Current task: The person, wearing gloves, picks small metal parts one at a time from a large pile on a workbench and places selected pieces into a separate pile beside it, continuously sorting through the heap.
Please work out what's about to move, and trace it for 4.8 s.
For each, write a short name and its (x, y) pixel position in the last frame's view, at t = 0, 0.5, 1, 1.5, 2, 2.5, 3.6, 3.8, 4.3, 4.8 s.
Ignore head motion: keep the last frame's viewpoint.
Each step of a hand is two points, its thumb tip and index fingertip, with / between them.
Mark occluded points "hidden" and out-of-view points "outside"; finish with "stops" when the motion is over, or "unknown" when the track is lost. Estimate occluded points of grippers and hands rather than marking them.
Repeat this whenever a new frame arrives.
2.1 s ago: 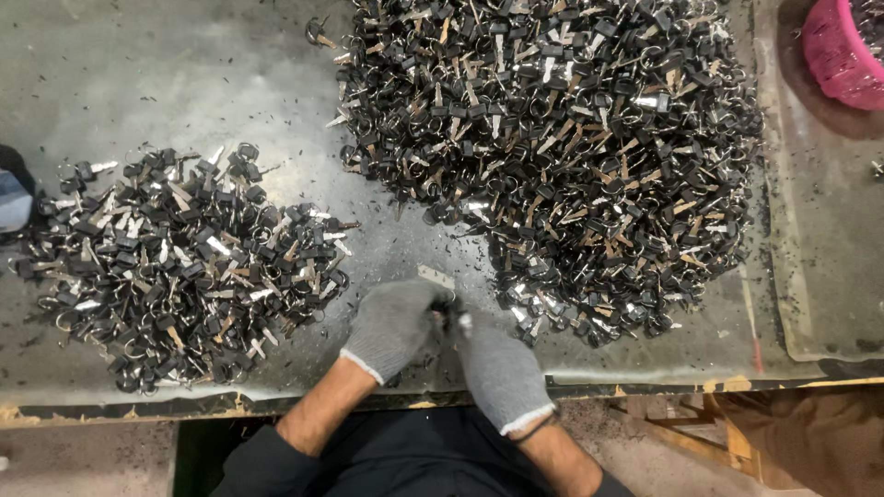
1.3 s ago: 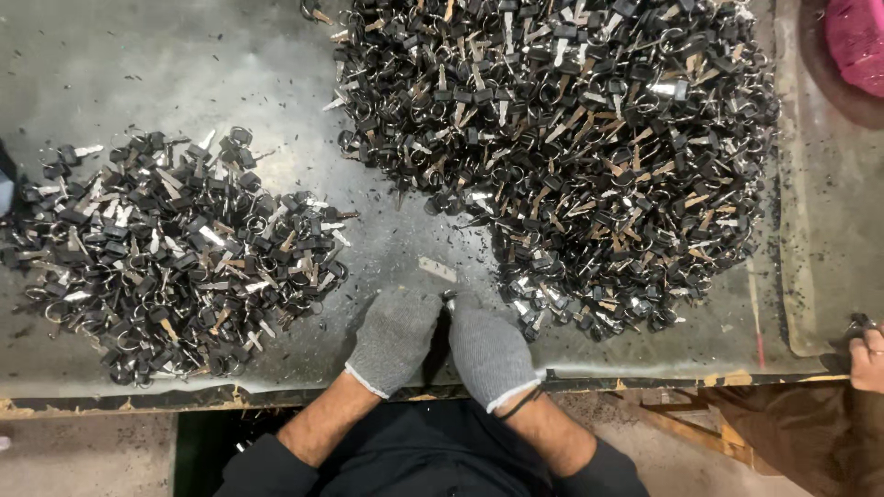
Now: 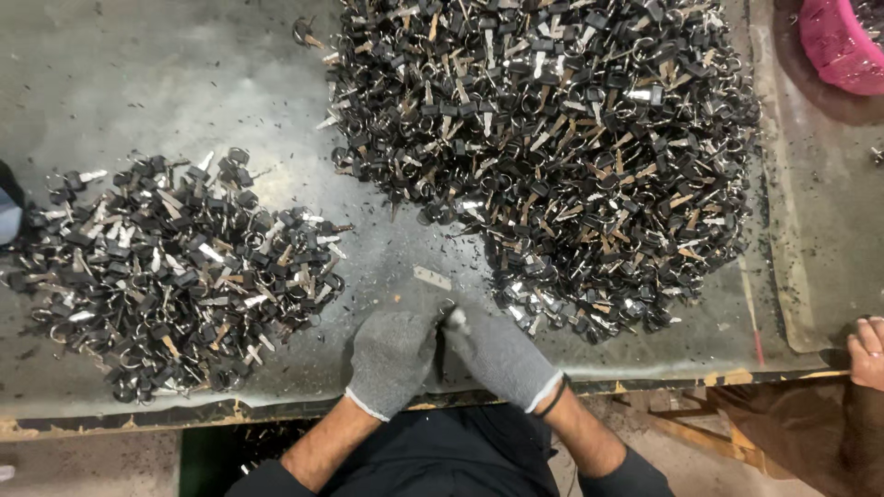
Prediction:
small metal hand tool: (454, 318) (462, 327) (450, 321) (457, 324) (471, 328) (486, 344) (442, 312) (449, 319) hidden hidden
black-headed keys on a ring: (445, 309) (444, 318) (450, 308) (389, 308) (325, 307) stops
black-headed keys on a ring: hidden hidden hidden hidden (454, 215) (438, 348) (445, 293) (447, 297) (454, 293) (446, 303)
left hand: (429, 333)/(438, 309) (431, 334)/(423, 325) (428, 335)/(424, 324) (320, 272)/(323, 272) (443, 245)/(446, 236) (448, 354)/(445, 339) (427, 321)/(432, 296) (428, 323)/(433, 304) stops
right hand: (448, 339)/(450, 316) (465, 349)/(477, 335) (458, 334)/(477, 320) (455, 346)/(465, 298) (464, 349)/(473, 315) (465, 353)/(478, 317) (454, 335)/(472, 325) (441, 333)/(458, 315) (462, 334)/(464, 322) (467, 329)/(469, 316)

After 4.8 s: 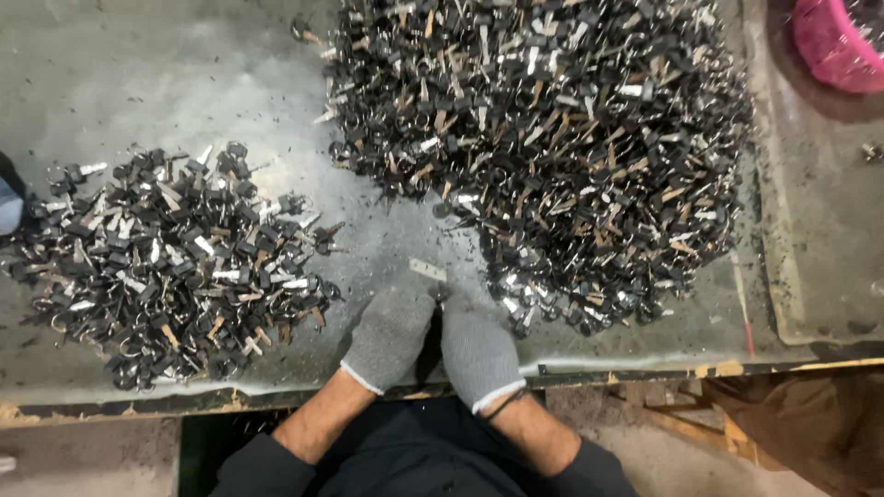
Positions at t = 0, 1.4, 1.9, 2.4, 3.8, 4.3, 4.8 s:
small metal hand tool: hidden (442, 318) (425, 342) (440, 307) (451, 313) (446, 305) (536, 340)
black-headed keys on a ring: (441, 294) (439, 304) (439, 308) (429, 289) (439, 305) (442, 295) (340, 277)
left hand: (425, 316)/(431, 294) (423, 324)/(428, 300) (430, 301)/(439, 286) (416, 311)/(423, 296) (422, 320)/(419, 311) (426, 316)/(423, 308) (510, 308)/(516, 292)
right hand: (462, 319)/(464, 307) (461, 332)/(473, 317) (431, 359)/(450, 335) (443, 327)/(453, 302) (451, 332)/(468, 320) (455, 323)/(462, 284) (522, 337)/(537, 319)

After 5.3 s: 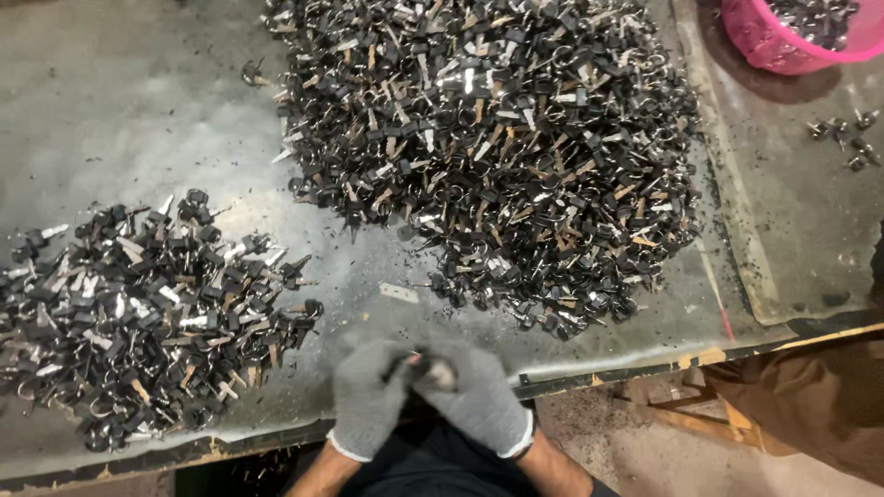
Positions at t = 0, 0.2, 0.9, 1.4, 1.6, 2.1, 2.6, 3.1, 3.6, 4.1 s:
small metal hand tool: (438, 371) (471, 354) (442, 334) (416, 335) (422, 342) (421, 339) (422, 335) (422, 343) (422, 345) (417, 378)
black-headed keys on a ring: (412, 363) (427, 375) (426, 330) (413, 321) (411, 314) (418, 316) (422, 319) (417, 313) (417, 333) (395, 337)
left hand: (416, 354)/(413, 347) (423, 379)/(420, 388) (407, 346)/(408, 327) (402, 345)/(404, 320) (402, 347)/(399, 329) (402, 342)/(408, 308) (405, 348)/(410, 316) (400, 353)/(407, 329) (397, 350)/(399, 335) (383, 341)/(399, 310)
right hand: (417, 381)/(420, 367) (438, 384)/(447, 358) (445, 340)/(446, 330) (413, 353)/(427, 331) (420, 359)/(427, 343) (430, 356)/(443, 341) (443, 349)/(448, 326) (426, 355)/(433, 332) (436, 359)/(444, 338) (421, 398)/(432, 381)

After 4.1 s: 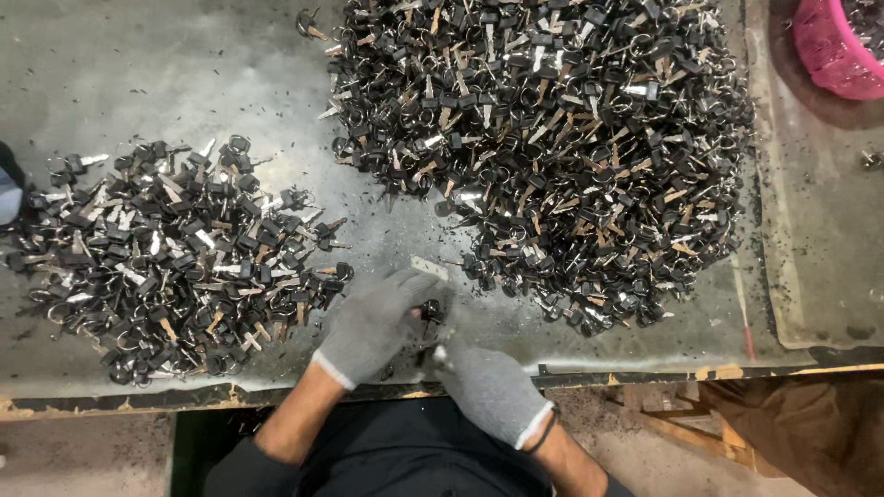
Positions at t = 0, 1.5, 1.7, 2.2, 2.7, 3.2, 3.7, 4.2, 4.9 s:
small metal hand tool: (439, 355) (446, 309) (448, 313) (449, 316) (451, 320) (452, 320) (453, 320) (458, 330) (455, 319)
black-headed keys on a ring: (430, 311) (442, 301) (443, 293) (439, 288) (441, 307) (440, 296) (335, 274) hidden hidden
black-headed keys on a ring: hidden hidden hidden hidden hidden hidden hidden (460, 312) (459, 289)
left hand: (417, 314)/(437, 284) (427, 312)/(443, 292) (422, 317)/(432, 280) (422, 317)/(437, 297) (425, 323)/(421, 311) (420, 320)/(440, 297) (390, 296)/(384, 278) (452, 317)/(464, 299) (430, 312)/(443, 290)
right hand: (441, 374)/(453, 360) (467, 322)/(471, 305) (465, 327)/(471, 281) (455, 332)/(459, 324) (454, 337)/(468, 329) (442, 334)/(455, 326) (454, 341)/(464, 297) (467, 350)/(473, 336) (463, 329)/(465, 313)

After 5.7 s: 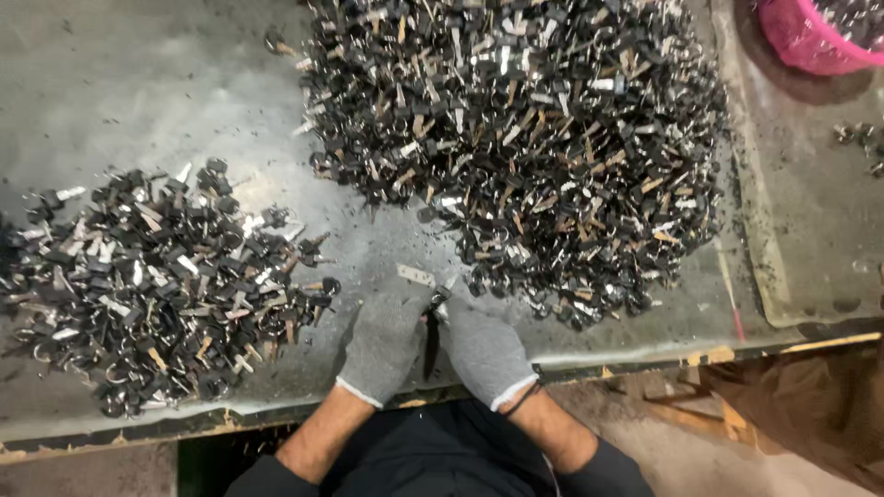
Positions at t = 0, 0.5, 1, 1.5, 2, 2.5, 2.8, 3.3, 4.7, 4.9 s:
small metal hand tool: (441, 312) (431, 319) (436, 330) (444, 300) (437, 308) (445, 325) (450, 336) (462, 317) (430, 326) (431, 315)
black-headed keys on a ring: (439, 295) (445, 298) (437, 306) (425, 310) (433, 295) (433, 301) (423, 306) (426, 281) (431, 290) (434, 286)
right hand: (441, 331)/(456, 316) (436, 339)/(442, 326) (446, 342)/(455, 329) (441, 316)/(450, 314) (440, 321)/(455, 321) (446, 325)/(449, 316) (449, 349)/(465, 333) (462, 332)/(480, 331) (450, 331)/(452, 318) (433, 331)/(446, 314)

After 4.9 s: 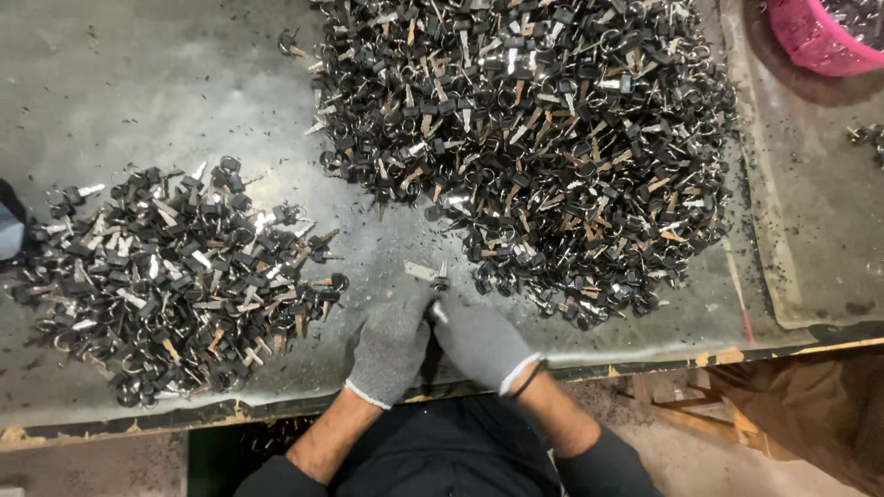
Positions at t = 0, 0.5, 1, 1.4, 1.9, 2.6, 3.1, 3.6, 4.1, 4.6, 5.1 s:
small metal hand tool: (438, 312) (442, 317) (448, 313) (457, 332) (453, 325) (447, 303) (447, 303) (440, 311) (450, 310) (445, 314) (467, 319)
black-headed keys on a ring: (441, 283) (449, 297) (412, 289) (322, 282) stops
black-headed keys on a ring: hidden hidden hidden (481, 278) (452, 290) (445, 281) (447, 287) (446, 278) (447, 284) (449, 285) (449, 295)
left hand: (422, 320)/(430, 291) (424, 322)/(418, 319) (411, 307)/(399, 316) (475, 277)/(467, 274) (438, 308)/(437, 282) (426, 302)/(431, 290) (428, 308)/(434, 287) (418, 314)/(433, 291) (430, 317)/(430, 296) (427, 320)/(431, 305) (442, 327)/(444, 307)
right hand: (440, 327)/(452, 311) (454, 330)/(464, 320) (451, 330)/(460, 324) (463, 353)/(476, 332) (454, 342)/(464, 322) (451, 323)/(455, 305) (460, 314)/(469, 305) (448, 327)/(461, 315) (469, 330)/(479, 320) (445, 330)/(457, 316) (464, 337)/(477, 315)

